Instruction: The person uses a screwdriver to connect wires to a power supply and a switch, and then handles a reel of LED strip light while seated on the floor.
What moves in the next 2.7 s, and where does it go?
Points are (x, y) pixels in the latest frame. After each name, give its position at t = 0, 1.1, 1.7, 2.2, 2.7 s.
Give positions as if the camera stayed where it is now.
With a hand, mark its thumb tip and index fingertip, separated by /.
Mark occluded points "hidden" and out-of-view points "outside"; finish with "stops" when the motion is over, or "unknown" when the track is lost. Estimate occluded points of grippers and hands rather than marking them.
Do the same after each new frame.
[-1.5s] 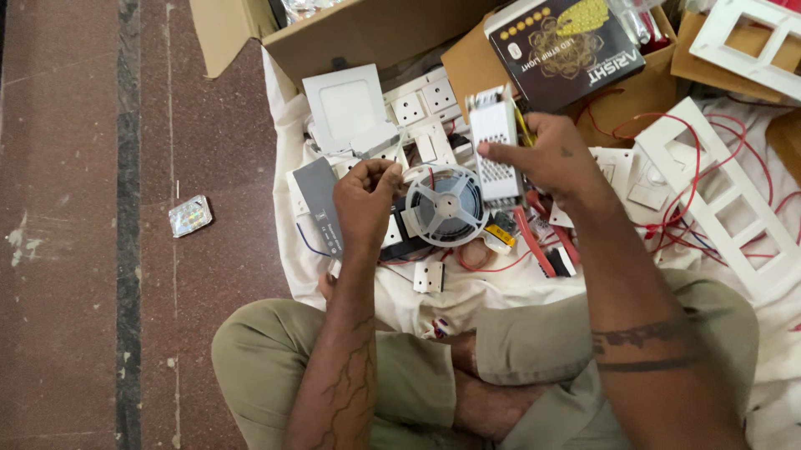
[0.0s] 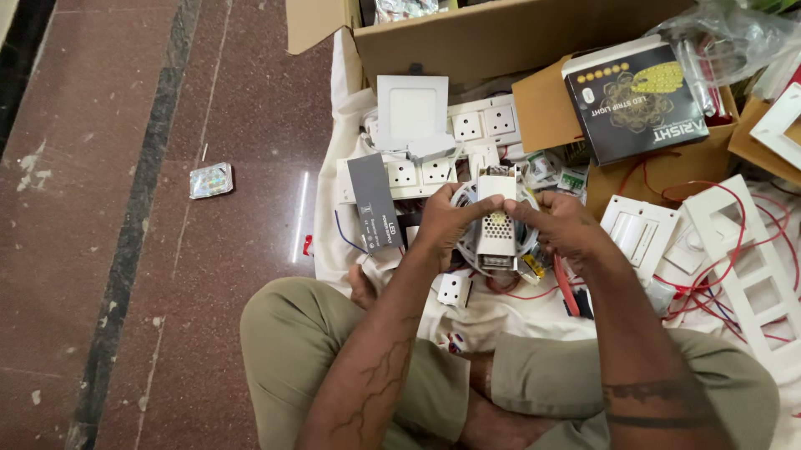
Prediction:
perforated metal power supply: (497, 219) (455, 98) outside (449, 11) (452, 25)
LED strip light reel: (491, 229) (460, 97) outside (466, 24) (476, 31)
yellow screwdriver: (532, 200) (567, 192) (517, 239) (485, 263) (473, 287)
left hand: (497, 201)/(480, 188) (449, 112)/(440, 116) outside (455, 13)/(441, 26) (456, 46)/(441, 14)
right hand: (509, 206)/(519, 218) (538, 191)/(547, 179) (487, 248)/(506, 234) (472, 290)/(481, 258) (473, 314)/(475, 284)

